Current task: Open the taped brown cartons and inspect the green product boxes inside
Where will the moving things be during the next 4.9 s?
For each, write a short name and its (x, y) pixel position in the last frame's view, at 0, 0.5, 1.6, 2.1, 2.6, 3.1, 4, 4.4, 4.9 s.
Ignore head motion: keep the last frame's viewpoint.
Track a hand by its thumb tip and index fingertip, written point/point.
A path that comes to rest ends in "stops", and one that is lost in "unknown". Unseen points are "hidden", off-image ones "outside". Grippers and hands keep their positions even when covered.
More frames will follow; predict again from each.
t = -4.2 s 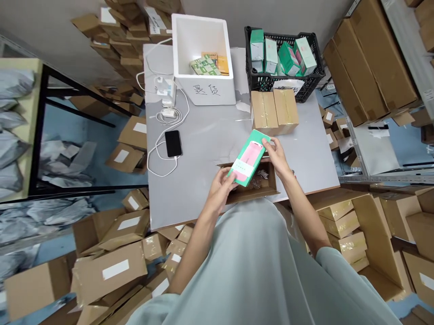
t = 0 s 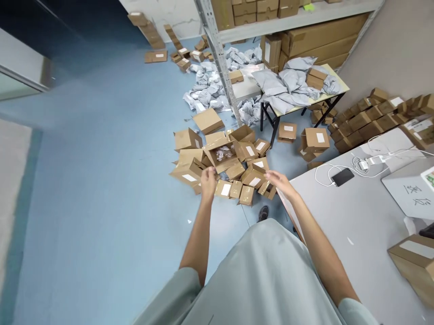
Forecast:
taped brown carton with white label: outside outside outside outside (423, 302) (400, 285) (354, 250) (352, 249) (347, 247)
left hand: (212, 164)/(216, 167) (302, 198)/(297, 197) outside unknown
right hand: (263, 174)/(265, 172) (325, 222)/(318, 217) outside outside (415, 317)/(418, 320) (423, 317)/(419, 311) (359, 266)/(365, 262) (349, 257)/(351, 249) (354, 279)/(356, 269)

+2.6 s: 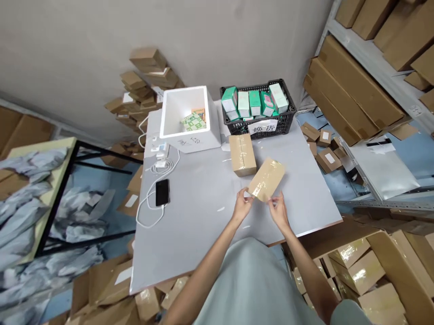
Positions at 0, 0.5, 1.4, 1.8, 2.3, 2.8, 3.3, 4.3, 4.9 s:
taped brown carton with white label: (267, 180) (250, 195) (203, 238) (205, 237) (209, 234) (214, 234) (216, 232) (209, 235) (214, 232)
right hand: (270, 196)/(280, 186) (270, 191)/(271, 187) (217, 239)/(223, 224) (212, 244)/(210, 233) (227, 249)/(236, 226) (234, 224)/(236, 216) (241, 232)/(243, 227) (227, 232)/(235, 223) (237, 242)/(236, 233)

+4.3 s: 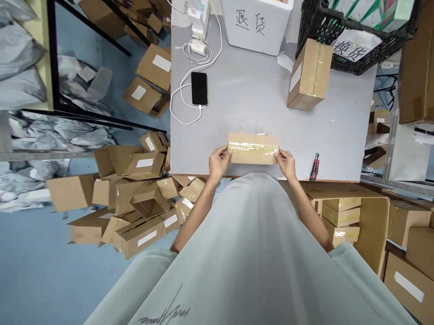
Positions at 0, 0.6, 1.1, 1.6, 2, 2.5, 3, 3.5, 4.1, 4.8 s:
taped brown carton with white label: (253, 149) (253, 149) (254, 150) (254, 152) (254, 150) (252, 151) (253, 148) (253, 144) (253, 146) (281, 146)
left hand: (231, 150)/(229, 146) (233, 164)/(233, 156) (233, 151)/(231, 150) (227, 154)/(230, 154) (226, 161)/(231, 162) (230, 149)/(229, 147) (231, 146)/(229, 145) (231, 141)/(230, 142) (230, 144)/(230, 143) (255, 148)/(256, 147)
right hand: (275, 152)/(275, 149) (273, 165)/(270, 158) (278, 151)/(275, 158) (280, 156)/(276, 155) (273, 168)/(272, 163) (276, 151)/(273, 157) (273, 150)/(275, 153) (273, 146)/(276, 150) (274, 149)/(276, 152) (304, 148)/(298, 144)

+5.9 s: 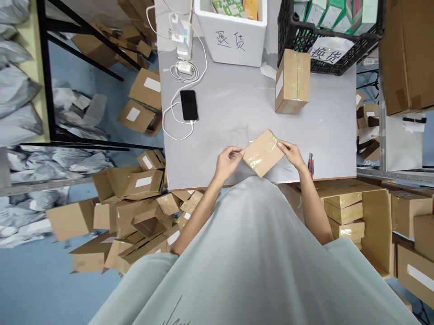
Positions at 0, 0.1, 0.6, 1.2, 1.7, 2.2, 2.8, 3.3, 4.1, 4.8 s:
taped brown carton with white label: (263, 153) (268, 155) (275, 162) (278, 160) (279, 158) (246, 160) (246, 161) (256, 161) (250, 155) (267, 156)
left hand: (244, 152)/(242, 152) (250, 160)/(246, 160) (264, 172)/(262, 168) (256, 155)/(257, 157) (254, 153)/(260, 157) (225, 164)/(223, 155) (220, 157)/(227, 162) unknown
right hand: (278, 143)/(273, 140) (279, 140)/(281, 135) (264, 162)/(285, 146) (279, 159)/(294, 141) (278, 156)/(293, 138) unknown

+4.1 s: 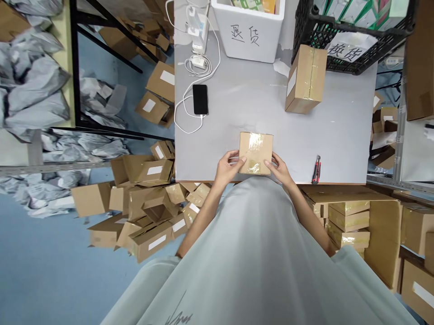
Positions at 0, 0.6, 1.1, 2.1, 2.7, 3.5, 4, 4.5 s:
taped brown carton with white label: (256, 153) (274, 155) (280, 157) (248, 150) (248, 154) (248, 154) (245, 155) (251, 150)
red and black utility knife: (317, 170) (317, 170) (317, 170) (317, 170) (317, 170) (314, 163) (297, 162) (317, 130)
left hand: (245, 159)/(240, 152) (250, 154)/(248, 155) (262, 160)/(258, 151) (221, 146)/(226, 145) (227, 161)/(226, 155) (237, 160)/(230, 143) (237, 160)/(230, 143) (265, 126)/(260, 111)
right hand: (265, 161)/(266, 147) (295, 163)/(298, 151) (298, 161)/(297, 154) (274, 149)/(272, 149) (288, 159)/(289, 157) (309, 169)/(313, 167) (293, 162)/(295, 165) (310, 129)/(308, 133)

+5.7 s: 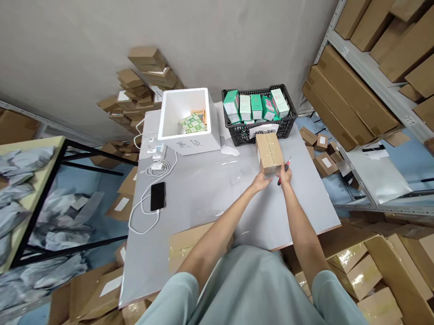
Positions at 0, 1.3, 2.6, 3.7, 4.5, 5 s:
red and black utility knife: hidden hidden (154, 272) (155, 272) (239, 236) (228, 240)

